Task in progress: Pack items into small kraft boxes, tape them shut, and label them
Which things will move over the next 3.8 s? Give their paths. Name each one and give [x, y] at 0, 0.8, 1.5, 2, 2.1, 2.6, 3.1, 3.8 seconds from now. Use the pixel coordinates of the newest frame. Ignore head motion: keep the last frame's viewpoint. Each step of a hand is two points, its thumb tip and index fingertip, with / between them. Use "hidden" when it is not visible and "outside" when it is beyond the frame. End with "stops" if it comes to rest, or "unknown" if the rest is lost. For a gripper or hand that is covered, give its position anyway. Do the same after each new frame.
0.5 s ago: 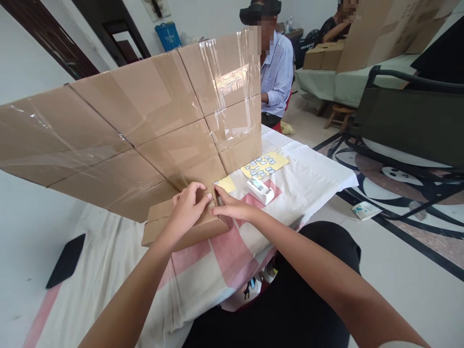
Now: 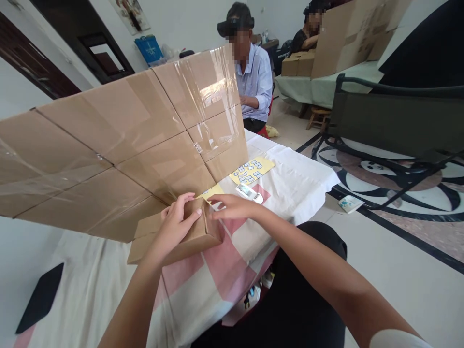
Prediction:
small kraft box with taped seam: [175, 233] [167, 229] [168, 229] [177, 225] [178, 224] [177, 225] [176, 225] [188, 222]
blue-bordered white label: hidden [251, 163] [246, 162] [214, 216] stops
right hand: [211, 212]/[207, 202] [253, 166]/[250, 167] [244, 168]/[244, 163] [213, 216]/[209, 206] [212, 217]/[209, 206] [208, 219]/[207, 207] [208, 220]/[214, 213] [208, 223]/[209, 216]

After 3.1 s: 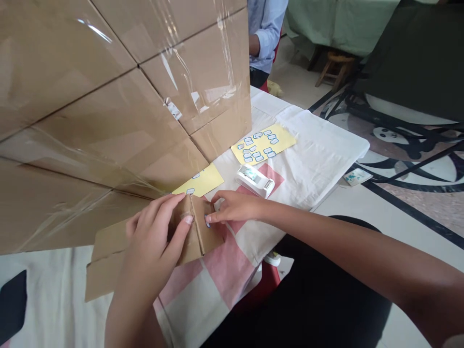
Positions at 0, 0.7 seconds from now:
small kraft box with taped seam: [154, 243] [175, 228]

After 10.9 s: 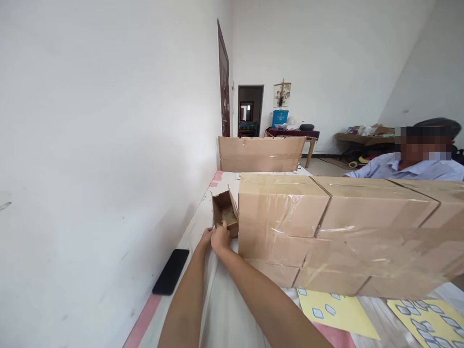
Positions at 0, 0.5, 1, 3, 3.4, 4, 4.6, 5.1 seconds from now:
small kraft box with notched flaps: hidden [196, 238] outside outside outside outside outside outside
green foil packet: hidden [185, 264] hidden hidden hidden outside outside outside

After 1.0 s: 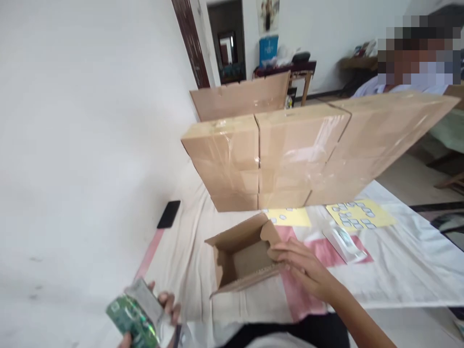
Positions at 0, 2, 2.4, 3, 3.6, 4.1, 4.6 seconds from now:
small kraft box with notched flaps: [245, 254] [260, 296] [258, 298] [257, 302] [257, 297] [255, 298] [251, 290]
green foil packet: hidden hidden hidden [268, 282] [272, 276] [265, 272] hidden
right hand: [286, 265]/[272, 260] [294, 262]/[290, 257] [316, 279]/[304, 261] [286, 314]/[271, 300] [299, 303]/[289, 303] [299, 303]/[289, 305] [295, 306]/[286, 309]

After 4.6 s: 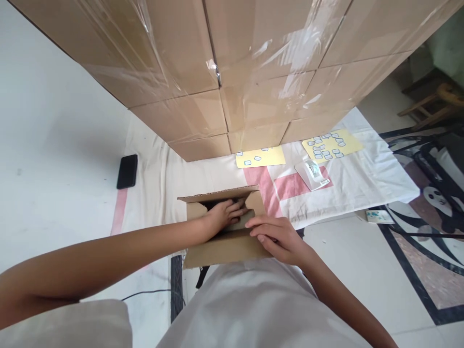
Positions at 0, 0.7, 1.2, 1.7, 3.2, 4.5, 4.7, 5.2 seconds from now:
small kraft box with notched flaps: [223, 226] [224, 224] [225, 218] [223, 211] [219, 205] [222, 212] stops
green foil packet: hidden hidden hidden hidden hidden [226, 213] [227, 212] [229, 198]
white tube with cap: hidden [218, 226] [226, 231] [228, 207] [223, 205] [231, 206] stops
left hand: [222, 226]/[247, 229] [224, 217]/[231, 236] [218, 233]/[219, 218] [221, 214]/[221, 204] [215, 219]/[225, 209] [215, 216]/[224, 202] [214, 214]/[223, 205] [213, 208]/[226, 198]
right hand: [260, 235]/[252, 239] [253, 241]/[245, 241] [253, 238]/[246, 239] [270, 218]/[264, 217] [255, 222]/[243, 214] [253, 223]/[245, 219] stops

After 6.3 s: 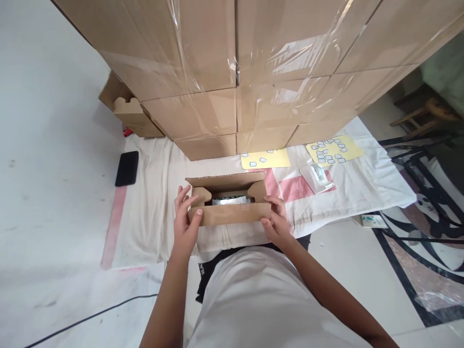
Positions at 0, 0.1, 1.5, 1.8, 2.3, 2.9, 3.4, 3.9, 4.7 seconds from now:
small kraft box with notched flaps: [229, 201] [228, 202] [229, 200] [240, 203] [251, 204] stops
left hand: [199, 210]/[199, 198] [199, 209]/[196, 192] [191, 224]/[209, 221] [205, 223]/[217, 219] [217, 215]/[208, 196] [215, 210]/[226, 204] [222, 211]/[232, 204] [318, 227]/[335, 219] [318, 194]/[317, 170]
right hand: [264, 218]/[260, 220] [263, 219]/[261, 221] [262, 223]/[261, 220] [271, 226]/[270, 224] [284, 225]/[278, 220] [281, 209]/[277, 198] [285, 204]/[275, 198] [332, 196]/[332, 187] [328, 173]/[326, 185]

